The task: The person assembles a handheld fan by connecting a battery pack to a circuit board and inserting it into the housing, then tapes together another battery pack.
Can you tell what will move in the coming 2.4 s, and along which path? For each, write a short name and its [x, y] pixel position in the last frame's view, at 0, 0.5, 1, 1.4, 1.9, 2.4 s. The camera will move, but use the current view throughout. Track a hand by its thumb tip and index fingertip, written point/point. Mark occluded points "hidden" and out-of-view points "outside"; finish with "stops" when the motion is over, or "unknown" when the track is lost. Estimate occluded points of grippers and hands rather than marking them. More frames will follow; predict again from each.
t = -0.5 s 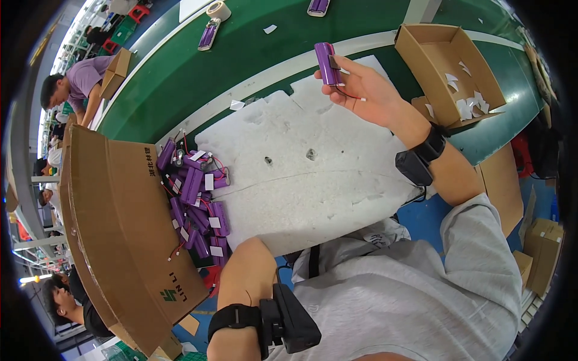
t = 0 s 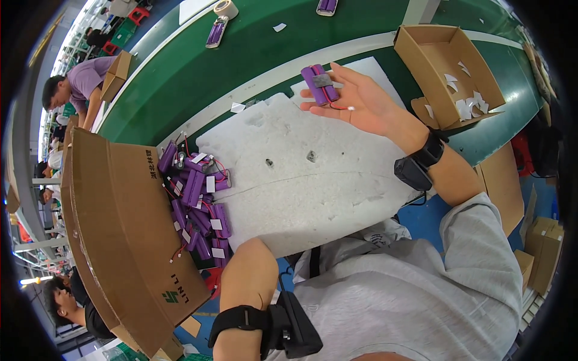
purple battery pack with wire and grey pad: [320, 84] [341, 87] [332, 86] [365, 52] [337, 31] [335, 81]
right hand: [335, 60]/[311, 78] [354, 46]/[320, 60] [353, 47]/[318, 72] [381, 30]/[341, 35] [365, 33]/[328, 41] [345, 59]/[318, 80]

